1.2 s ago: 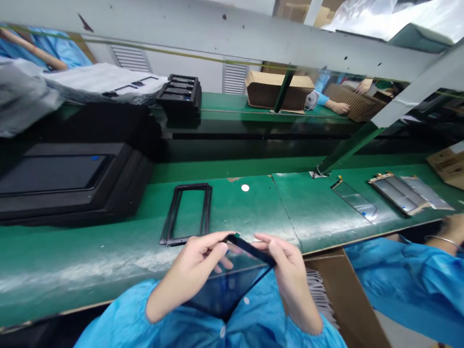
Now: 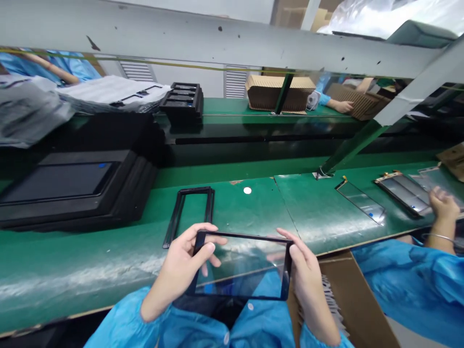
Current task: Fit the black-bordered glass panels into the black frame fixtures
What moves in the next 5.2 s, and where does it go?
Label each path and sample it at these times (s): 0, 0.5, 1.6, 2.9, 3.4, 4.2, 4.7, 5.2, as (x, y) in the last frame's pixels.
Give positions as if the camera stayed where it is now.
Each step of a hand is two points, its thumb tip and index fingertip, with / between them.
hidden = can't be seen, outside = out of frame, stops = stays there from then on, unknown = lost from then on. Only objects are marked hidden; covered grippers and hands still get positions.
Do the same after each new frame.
black-bordered glass panel with frame: (241, 266) (237, 268) (70, 155) (83, 148) stops
black-bordered glass panel: (361, 202) (361, 202) (361, 202) (289, 251) (253, 257) (233, 272) (224, 264) (225, 262)
black plastic frame: (191, 216) (191, 216) (191, 216) (183, 220) (209, 240) (218, 240) (236, 259) (238, 260)
left hand: (216, 240)/(213, 231) (240, 247)/(248, 243) (29, 118)/(31, 118) (177, 192)/(176, 187) (200, 218)/(203, 200) (205, 232)/(209, 214) (211, 237)/(214, 217) (211, 237)/(213, 217)
right hand: (288, 240)/(278, 230) (272, 251)/(270, 245) (295, 217)/(292, 216) (289, 265)/(293, 254) (265, 248)/(279, 224) (249, 258)/(261, 228) stops

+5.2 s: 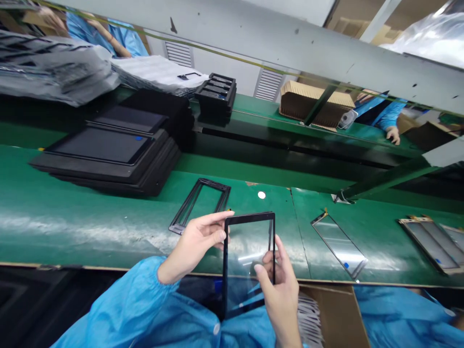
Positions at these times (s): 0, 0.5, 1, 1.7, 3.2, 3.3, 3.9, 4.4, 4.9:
black-bordered glass panel: (249, 264) (250, 266) (250, 264) (250, 283) (244, 263) (239, 268) (235, 280) (241, 287) (247, 273)
black plastic frame: (249, 262) (250, 264) (249, 263) (246, 283) (241, 263) (237, 268) (233, 280) (237, 287) (244, 272)
left hand: (230, 233)/(233, 213) (232, 233)/(233, 212) (232, 231)/(233, 213) (230, 248)/(234, 231) (228, 233)/(231, 206) (237, 243)/(248, 234) (244, 249)/(250, 246) (240, 245)/(243, 241) (243, 260)/(251, 242)
right hand: (259, 263)/(274, 239) (259, 262)/(276, 239) (258, 265)/(275, 240) (283, 246)/(278, 242) (282, 255)/(277, 250) (277, 258)/(271, 251) (277, 252)/(260, 244) (282, 252)/(268, 258) (278, 253)/(272, 246)

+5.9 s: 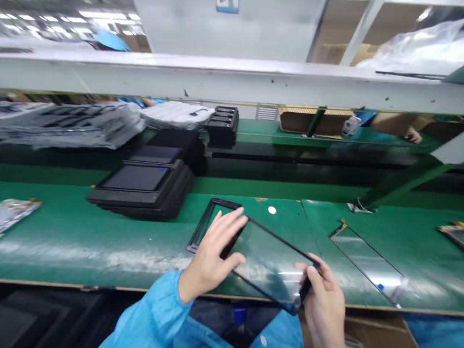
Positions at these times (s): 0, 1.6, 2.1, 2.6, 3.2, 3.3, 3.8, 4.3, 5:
black-bordered glass panel: (270, 263) hidden (172, 137) stops
black plastic frame: (270, 263) hidden (172, 137) stops
black-bordered glass panel: (368, 264) (368, 264) (352, 256) (317, 289) (270, 300) (270, 300) (266, 291) (260, 285) (256, 283)
black plastic frame: (214, 226) (214, 226) (208, 228) (237, 250) (257, 263) (256, 263) (259, 276) (263, 285) (262, 287)
left hand: (244, 254)/(244, 223) (195, 139)/(194, 141) (215, 193)/(215, 191) (230, 222)/(232, 208) (239, 246)/(243, 230) (238, 246)/(243, 230) (242, 253)/(245, 234) stops

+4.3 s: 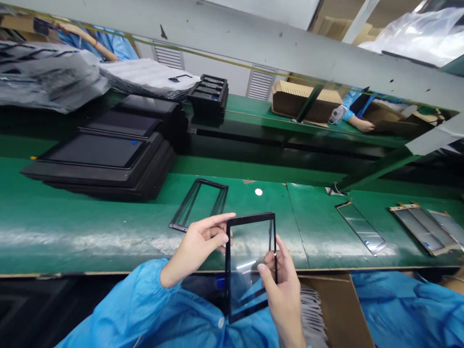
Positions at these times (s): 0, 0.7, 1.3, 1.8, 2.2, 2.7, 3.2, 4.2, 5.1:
black-bordered glass panel: (252, 266) (248, 264) (253, 280) (243, 265) (249, 260) (250, 259) (237, 271) (256, 284) (249, 259)
black plastic frame: (249, 262) (248, 264) (243, 282) (238, 266) (239, 264) (240, 262) (232, 273) (240, 291) (242, 264)
left hand: (232, 235)/(234, 215) (233, 234)/(233, 216) (228, 246)/(230, 231) (230, 243)/(232, 222) (228, 242)/(216, 224) (224, 236)/(221, 207) (245, 254)/(257, 250) (243, 267)/(254, 239) (224, 234)/(227, 209)
right hand: (262, 261)/(276, 238) (265, 260)/(279, 237) (279, 245)/(273, 241) (277, 250)/(265, 261) (290, 247)/(278, 259) (285, 253)/(281, 247) (268, 257)/(263, 245) (255, 252)/(250, 272) (283, 250)/(278, 249)

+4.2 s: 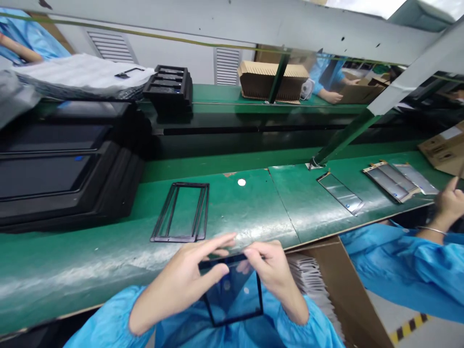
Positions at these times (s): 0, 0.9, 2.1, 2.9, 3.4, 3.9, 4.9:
black-bordered glass panel: (232, 288) (228, 261) (241, 237) (242, 241) (243, 241) (234, 252) (251, 242)
black plastic frame: (232, 288) (228, 261) (241, 237) (242, 241) (243, 241) (234, 252) (251, 242)
left hand: (228, 266)/(236, 234) (202, 239)/(201, 211) (218, 266)/(225, 232) (222, 276)/(224, 235) (223, 274)/(225, 232) (222, 250)/(224, 209) (206, 240)/(216, 228)
right hand: (237, 248)/(237, 269) (266, 237)/(263, 236) (251, 228)/(268, 209) (254, 231)/(267, 214) (254, 231)/(266, 213) (246, 241)/(258, 220) (258, 249)/(263, 233)

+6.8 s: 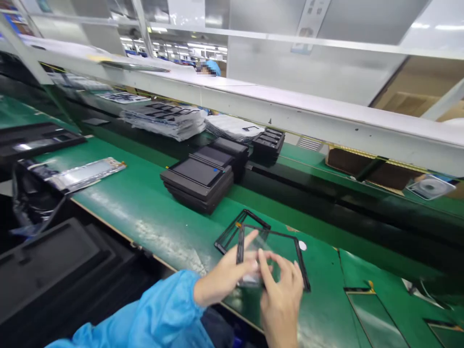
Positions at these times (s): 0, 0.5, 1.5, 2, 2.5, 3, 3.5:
black-bordered glass panel: (272, 258) (192, 171) (199, 171) stops
black plastic frame: (272, 258) (192, 171) (199, 171) stops
black-bordered glass panel: (377, 324) (377, 324) (353, 340) (334, 340) (308, 340) (303, 326) (305, 317)
black plastic frame: (241, 233) (241, 233) (243, 238) (275, 284) (288, 299) (289, 316) (287, 322)
left hand: (259, 265)/(257, 232) (178, 158)/(176, 155) (255, 210)/(254, 204) (272, 246)/(275, 231) (280, 269)/(285, 257) (284, 275)/(286, 260) (282, 274)/(282, 257)
right hand: (273, 281)/(260, 255) (278, 293)/(277, 281) outside/(328, 325) unknown

